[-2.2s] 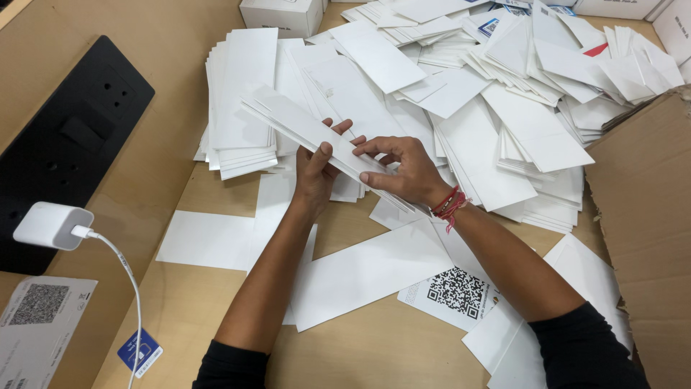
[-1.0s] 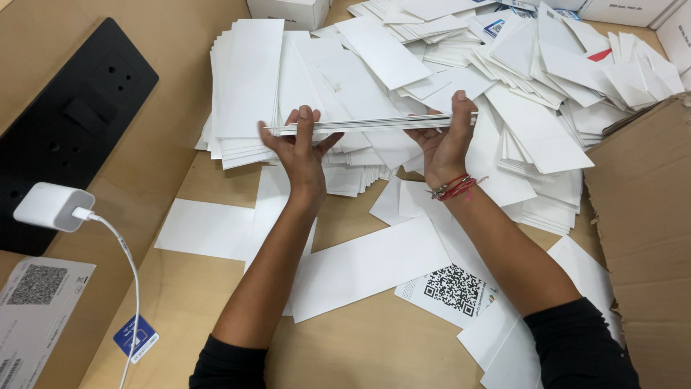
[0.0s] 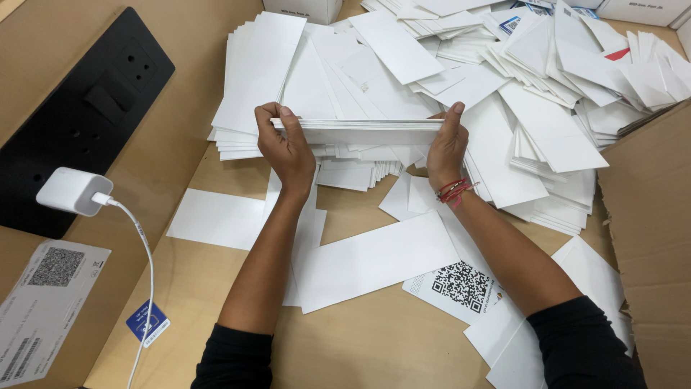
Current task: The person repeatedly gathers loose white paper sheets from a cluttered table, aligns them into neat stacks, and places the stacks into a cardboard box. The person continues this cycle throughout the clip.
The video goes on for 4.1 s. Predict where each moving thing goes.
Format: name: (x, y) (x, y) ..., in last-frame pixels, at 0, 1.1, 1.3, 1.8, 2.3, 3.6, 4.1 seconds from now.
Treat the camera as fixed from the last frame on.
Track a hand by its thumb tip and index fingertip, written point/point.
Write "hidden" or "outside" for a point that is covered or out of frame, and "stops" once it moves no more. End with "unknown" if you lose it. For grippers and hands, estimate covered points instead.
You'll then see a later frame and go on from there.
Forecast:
stack of long white sheets: (362, 130) (378, 133) (381, 135) (379, 135) (376, 132) outside outside
left hand: (284, 108)/(288, 117) (358, 145)/(321, 112) (357, 142)/(320, 117) (355, 146)/(315, 112) (353, 145)/(315, 110) outside outside
right hand: (461, 106)/(425, 130) (471, 97)/(449, 112) (462, 101)/(455, 112) (453, 108)/(453, 102) (453, 99)/(445, 119) unknown

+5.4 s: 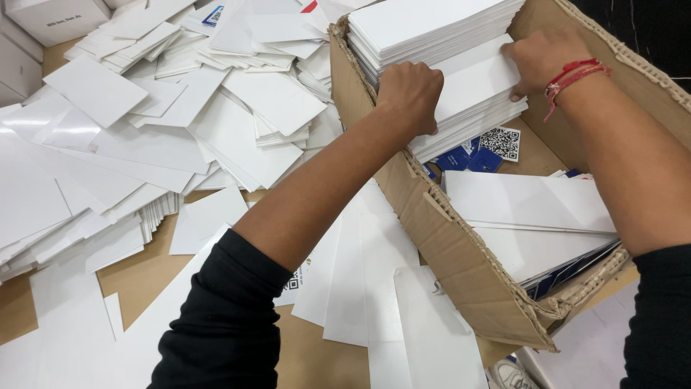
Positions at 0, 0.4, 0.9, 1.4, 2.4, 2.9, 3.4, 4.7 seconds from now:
stack of long white sheets: (471, 82) (466, 80) (427, 96) stops
stack of long white sheets: hidden hidden (252, 118) (254, 113) (206, 160) (118, 205) (120, 193) (127, 218)
left hand: (427, 134)/(417, 106) (424, 89)/(402, 68) (231, 165)/(217, 157) (187, 207)/(177, 203) (163, 201)/(158, 187) (96, 203)/(141, 178) (109, 196)/(132, 187) (79, 208)/(156, 183)
right hand: (516, 100)/(512, 58) (518, 88)/(529, 57) (351, 49)/(357, 37) (239, 129)/(275, 99) (218, 192)/(242, 138) (145, 245)/(153, 194) (154, 242)/(152, 187) (226, 163)/(254, 126)

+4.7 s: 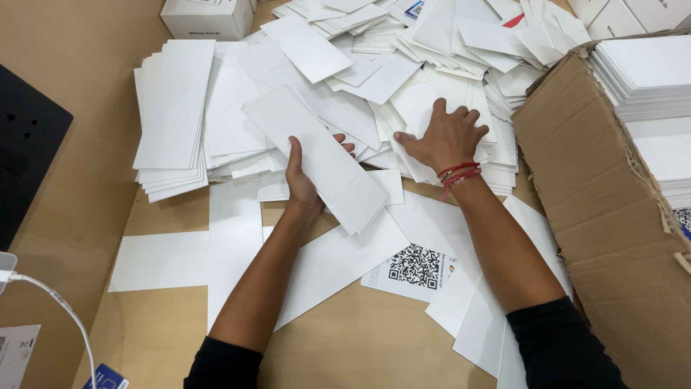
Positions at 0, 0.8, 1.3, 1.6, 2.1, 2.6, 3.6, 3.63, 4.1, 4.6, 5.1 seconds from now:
stack of long white sheets: (315, 159) (318, 158) (317, 159) (329, 179) (299, 129) (303, 168) (288, 143) (288, 143) (292, 148) (294, 142) (341, 129)
small bunch of stained white sheets: (426, 113) (407, 120) (376, 118) (303, 124) (278, 244) (317, 126) hidden hidden hidden hidden hidden
left hand: (289, 136)/(341, 136) (297, 135)/(344, 137) (296, 137)/(344, 138) (289, 140)/(328, 136) (280, 139)/(334, 123) (275, 147)/(308, 132) (286, 137)/(307, 119) (289, 138)/(310, 120) (231, 129)/(222, 112) (219, 115)/(215, 122) (250, 123)/(263, 126)
right hand: (401, 141)/(439, 115) (423, 149)/(425, 123) (415, 157)/(409, 128) (369, 160)/(353, 130) (331, 222)/(304, 181) (342, 185)/(366, 133) (331, 211)/(337, 143) (334, 210)/(339, 144) (358, 202)/(340, 151) (369, 136)/(363, 127) (418, 105)/(412, 113)

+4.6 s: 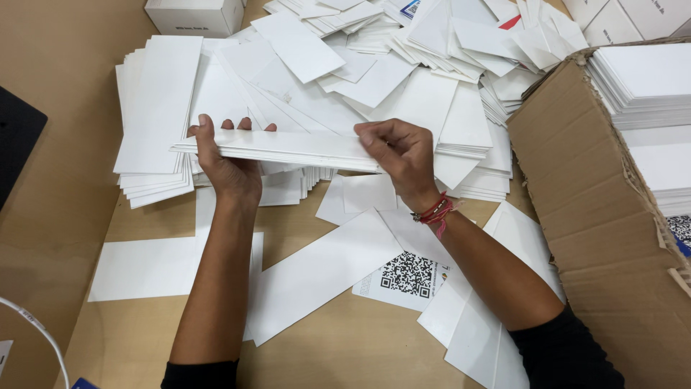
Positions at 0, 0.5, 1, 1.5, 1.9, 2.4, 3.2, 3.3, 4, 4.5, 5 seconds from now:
stack of long white sheets: (286, 149) (336, 136) (339, 139) (338, 137) (338, 136) (331, 125) (263, 148) (261, 145) (310, 157) (356, 137) (343, 138)
left hand: (206, 119)/(202, 126) (240, 128)/(254, 131) (251, 128)/(265, 142) (241, 122)/(250, 117) (270, 138)/(269, 117) (296, 139)/(220, 129) (262, 138)/(263, 119) (265, 137)/(259, 117) (308, 147)/(298, 135) (255, 134)/(253, 119) (251, 132)/(274, 144)
right hand: (364, 145)/(358, 134) (415, 113)/(408, 121) (416, 112)/(412, 121) (400, 120)/(415, 105) (372, 142)/(396, 115) (376, 139)/(405, 120) (326, 202)/(322, 175) (324, 213)/(327, 161) (373, 159)/(406, 117) (433, 119)/(437, 110) (435, 111)/(412, 126)

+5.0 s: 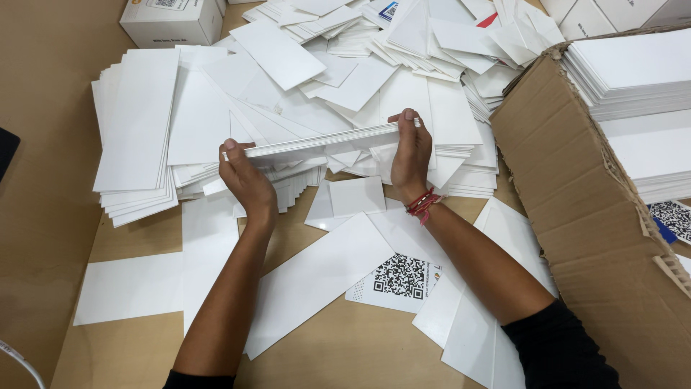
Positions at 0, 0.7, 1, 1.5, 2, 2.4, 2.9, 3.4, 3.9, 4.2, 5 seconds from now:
stack of long white sheets: (322, 144) (312, 143) (309, 139) (305, 141) (313, 141) (316, 142) (394, 112) (592, 86) outside outside outside
left hand: (228, 143)/(254, 154) (284, 146)/(239, 134) (288, 146)/(242, 134) (285, 153)/(224, 124) (289, 157)/(246, 131) (289, 156)/(245, 126) (365, 164)/(308, 94) (500, 157)/(499, 62) (657, 193)/(661, 128) (628, 209)/(654, 138) (641, 162)/(646, 160)
right hand: (411, 112)/(391, 128) (364, 132)/(382, 113) (357, 141)/(384, 106) (355, 152)/(371, 103) (358, 151)/(374, 107) (361, 152)/(381, 99) (470, 130)/(466, 39) (685, 126)/outside outside outside outside

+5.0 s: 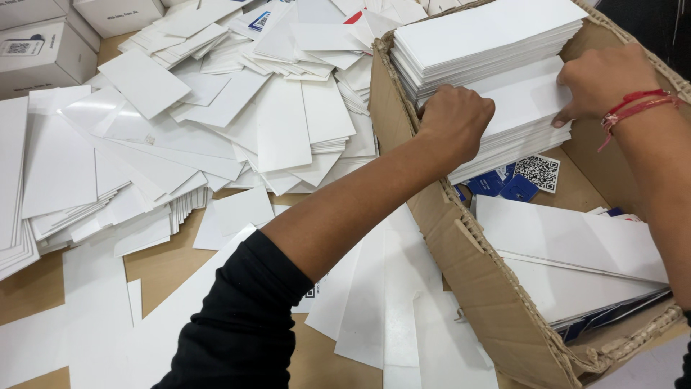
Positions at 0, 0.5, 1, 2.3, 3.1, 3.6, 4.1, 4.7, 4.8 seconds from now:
stack of long white sheets: (516, 99) (515, 99) (511, 105) (328, 134) stops
short white sheet: (229, 99) (229, 99) (229, 99) (225, 101) (239, 108) (156, 150) (137, 187) (126, 179) (126, 172)
long white sheet: hidden hidden hidden hidden hidden (179, 194) (189, 199) (173, 224) (166, 221)
left hand: (458, 128)/(463, 125) (458, 130)/(467, 121) (455, 102)/(436, 88) (199, 203)/(173, 183) (193, 202)/(174, 184) (111, 184)/(156, 173) (101, 184)/(164, 169) (75, 197)/(144, 166) (64, 201)/(137, 164)
right hand: (562, 129)/(575, 90) (570, 121)/(578, 98) (558, 127)/(578, 81) (218, 129)/(231, 83) (218, 144)/(211, 132) (137, 193)/(114, 177) (124, 239)/(86, 221) (129, 214)/(98, 199) (135, 199)/(99, 189)

